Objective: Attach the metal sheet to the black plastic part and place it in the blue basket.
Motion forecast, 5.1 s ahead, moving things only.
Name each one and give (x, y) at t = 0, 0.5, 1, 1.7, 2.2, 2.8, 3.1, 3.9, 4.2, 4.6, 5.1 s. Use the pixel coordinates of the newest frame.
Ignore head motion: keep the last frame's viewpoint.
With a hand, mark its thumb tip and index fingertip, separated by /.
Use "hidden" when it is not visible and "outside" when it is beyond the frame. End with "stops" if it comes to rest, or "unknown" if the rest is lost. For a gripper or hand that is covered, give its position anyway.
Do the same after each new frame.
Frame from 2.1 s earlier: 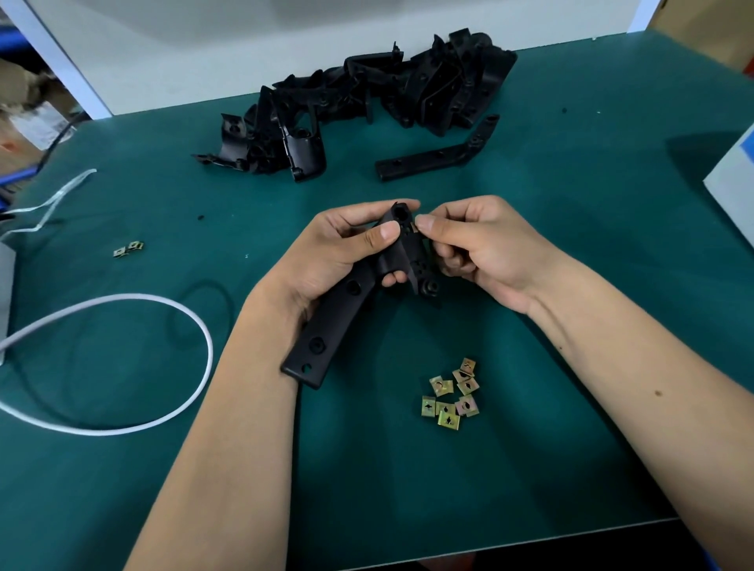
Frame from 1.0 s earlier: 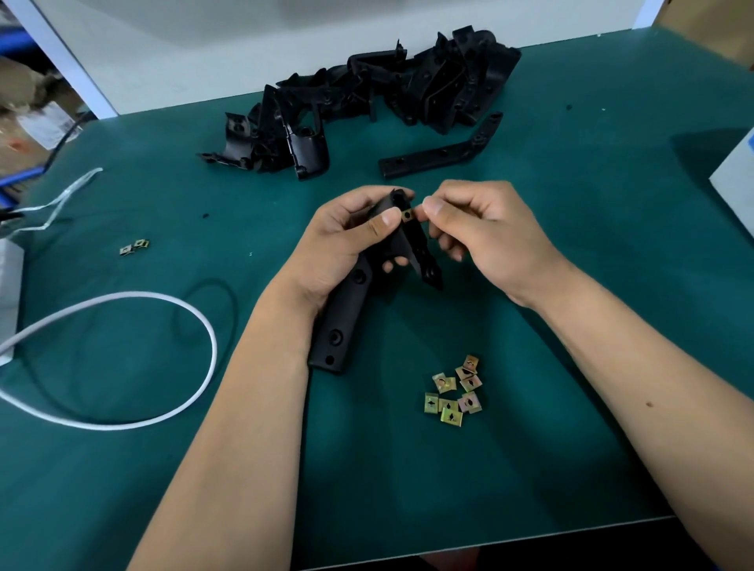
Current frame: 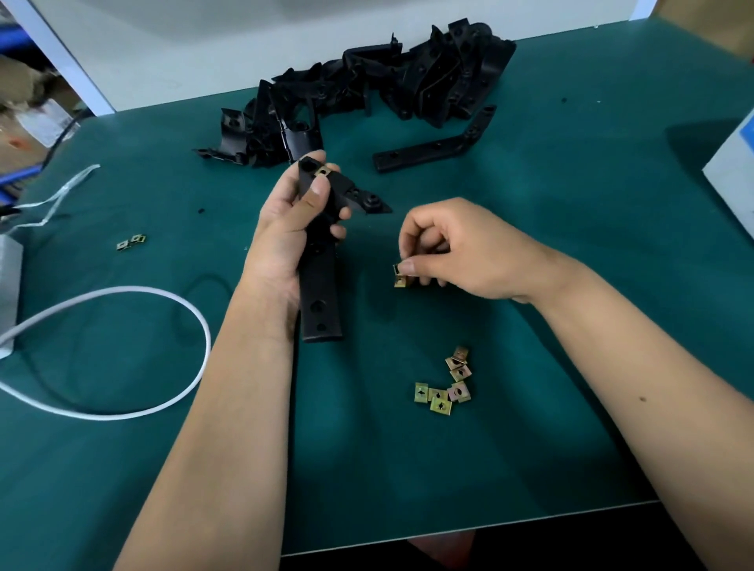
black angled plastic part: (318, 253) (337, 255) (341, 258) (340, 257) (343, 261) (346, 258) (349, 260) (359, 266) (365, 267) (391, 269) outside
small brass metal clip: (323, 172) (357, 179) (368, 188) (368, 188) (375, 192) (360, 176) (367, 178) (381, 183) (383, 182) (423, 176) hidden
small brass metal clip: (399, 271) (405, 242) (411, 211) (406, 213) (408, 221) (392, 203) (395, 209) (402, 214) (405, 213) (441, 214) hidden
small brass metal clip: (401, 281) (404, 261) stops
left hand: (327, 182)/(327, 164) (355, 194)/(362, 162) (370, 200)/(374, 169) (367, 201)/(374, 171) (375, 204)/(382, 178) (365, 188)/(361, 167) (369, 190)/(372, 174) (375, 192)/(376, 181) (377, 191)/(378, 178) (417, 186)/(419, 171) outside
right hand: (401, 268)/(412, 263) (416, 236)/(413, 235) (414, 210)/(410, 200) (412, 212)/(407, 206) (412, 222)/(412, 206) (385, 218)/(395, 217) (383, 224)/(400, 222) (391, 225)/(397, 227) (395, 227)/(411, 178) (427, 229)/(442, 207) outside

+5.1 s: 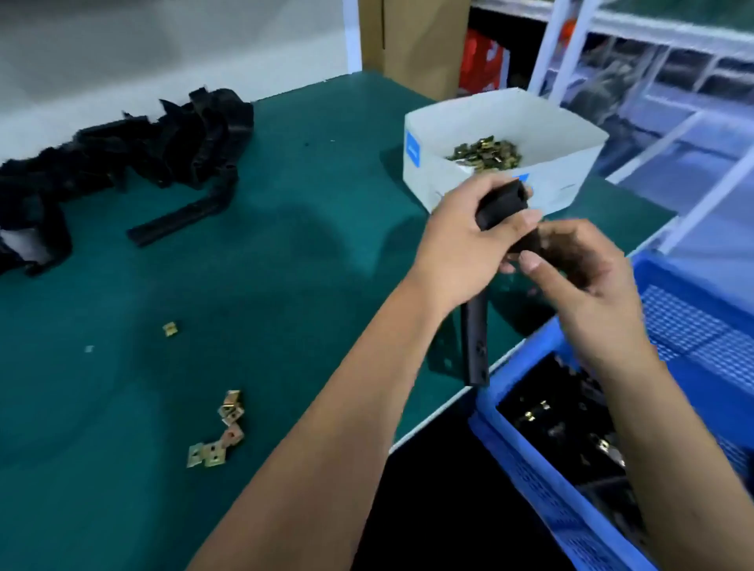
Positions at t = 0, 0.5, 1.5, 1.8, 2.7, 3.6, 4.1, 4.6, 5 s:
black angled plastic part: (476, 300) (630, 412) hidden hidden hidden hidden hidden hidden hidden
black angled plastic part: (191, 213) (191, 213) (191, 213) (191, 213) (99, 254) (70, 351) (85, 369) (93, 370) (99, 372)
small brass metal clip: (171, 330) (171, 330) (171, 330) (171, 330) (171, 330) (159, 299) (128, 285) stops
left hand: (520, 217)/(518, 202) (649, 377)/(603, 370) (293, 217)/(310, 224) (34, 298)/(56, 297) (29, 273)/(48, 293) (58, 298)/(72, 280) (96, 297)/(119, 270) (106, 301)/(127, 268) (116, 302)/(133, 268)
right hand: (517, 254)/(523, 249) (639, 399)/(638, 397) (333, 254)/(322, 246) (206, 272)/(162, 214) (138, 282)/(129, 254) (156, 286)/(161, 298) (145, 283)/(133, 280) (146, 283)/(137, 273) (141, 284)/(138, 271)

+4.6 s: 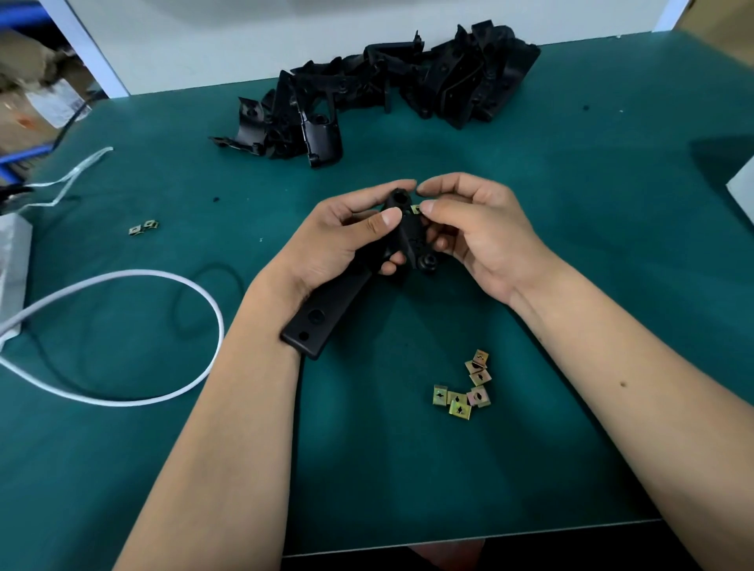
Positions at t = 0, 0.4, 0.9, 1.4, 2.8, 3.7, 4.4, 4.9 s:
black angled plastic part: (357, 271) (358, 274) (362, 283) (323, 243) (345, 267) (347, 271) (355, 259) (353, 258)
small brass metal clip: (416, 210) (416, 210) (413, 214) (328, 169) (377, 190) (385, 194) (374, 178) (370, 176)
small brass metal clip: (481, 357) (481, 357) (481, 357) (481, 357) (414, 211) (413, 225) (405, 205) (400, 204)
left hand: (398, 215)/(412, 188) (400, 217)/(417, 190) (409, 221)/(418, 192) (325, 173)/(329, 190) (397, 235)/(386, 197) (400, 243)/(396, 198) (400, 221)/(379, 198) (396, 214)/(377, 192)
right hand: (422, 209)/(420, 196) (421, 208)/(427, 195) (420, 209)/(418, 224) (458, 356)/(443, 330) (425, 208)/(416, 223) (416, 213)/(419, 245) (442, 180)/(416, 218) (406, 220)/(408, 225)

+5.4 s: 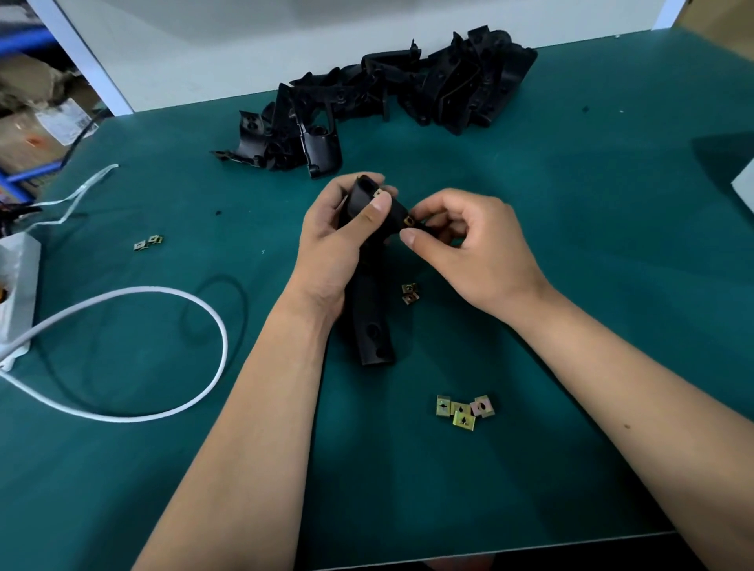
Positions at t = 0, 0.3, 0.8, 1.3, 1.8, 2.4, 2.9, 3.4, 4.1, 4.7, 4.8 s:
black angled plastic part: (368, 271) (369, 276) (366, 276) (367, 282) (682, 304) outside hidden hidden hidden hidden hidden
tangled bunch of black plastic parts: hidden hidden hidden hidden hidden hidden hidden hidden hidden (318, 137) (329, 155)
left hand: (384, 201)/(381, 188) (393, 208)/(388, 185) (393, 208)/(387, 185) (396, 214)/(387, 192) outside outside outside (496, 156)/(516, 185) (235, 192)/(258, 202) (295, 180)/(306, 192) (334, 174)/(342, 198)
right hand: (405, 233)/(410, 224) (400, 233)/(418, 238) (400, 235)/(422, 245) (398, 235)/(415, 256) outside outside outside (536, 264)/(529, 262) (270, 206)/(265, 117) (370, 219)/(360, 190) (386, 218)/(378, 162)

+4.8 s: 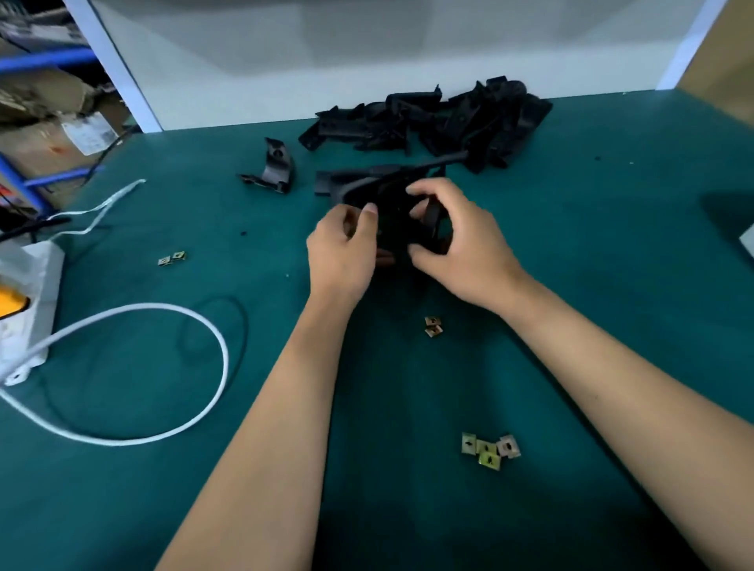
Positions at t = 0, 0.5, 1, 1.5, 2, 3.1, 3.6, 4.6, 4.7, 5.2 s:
black angled plastic part: (415, 224) (423, 194) (342, 208) (326, 210) (370, 212) (387, 213) (392, 217) (363, 215) (365, 216) (386, 218)
tangled bunch of black plastic parts: (371, 191) (348, 178) (269, 259) stops
small brass metal clip: (432, 321) (432, 321) (432, 321) (446, 284) (459, 249) (455, 238) (450, 249) (426, 236) (425, 238) (440, 254)
small brass metal clip: (434, 331) (434, 331) (434, 331) (434, 331) (434, 331) (434, 331) (434, 331) hidden hidden (480, 224)
left hand: (366, 206)/(371, 228) (427, 211)/(390, 183) (373, 208)/(383, 218) (387, 215)/(355, 212) (424, 236)/(405, 215) (436, 250)/(421, 223) (440, 261)/(419, 228) (414, 226)/(398, 221) (413, 221)/(397, 223) (434, 231)/(412, 228)
right hand: (413, 251)/(410, 198) (434, 267)/(475, 157) (434, 272)/(452, 257) (428, 320)/(436, 311) (463, 252)/(461, 242) (460, 243)/(478, 228) (457, 249)/(474, 233) (436, 282)/(449, 276) (441, 274)/(453, 274) (475, 232)/(473, 218)

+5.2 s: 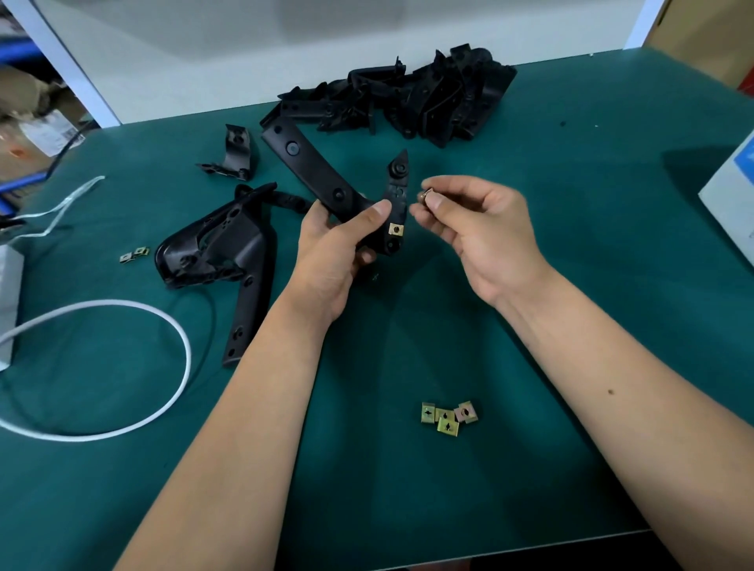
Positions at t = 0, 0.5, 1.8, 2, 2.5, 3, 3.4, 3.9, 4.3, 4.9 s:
black angled plastic part: (338, 197) (345, 196) (347, 197) (348, 197) (356, 200) (570, 117) outside outside hidden hidden
small brass metal clip: (396, 230) (400, 234) (399, 240) (399, 241) (403, 248) hidden hidden hidden hidden hidden
small brass metal clip: (424, 195) (418, 198) (410, 203) (410, 204) (413, 213) hidden hidden hidden hidden hidden
left hand: (387, 206)/(367, 205) (392, 210)/(373, 206) (393, 216)/(380, 213) (392, 218)/(384, 213) (401, 225)/(382, 223) (614, 180)/(560, 144) outside outside outside (535, 230)/(546, 219)
right hand: (430, 205)/(426, 191) (425, 208)/(424, 200) (417, 208)/(412, 214) (416, 209)/(414, 218) (418, 217)/(414, 227) (612, 154)/(627, 205) outside outside outside (533, 262)/(506, 256)

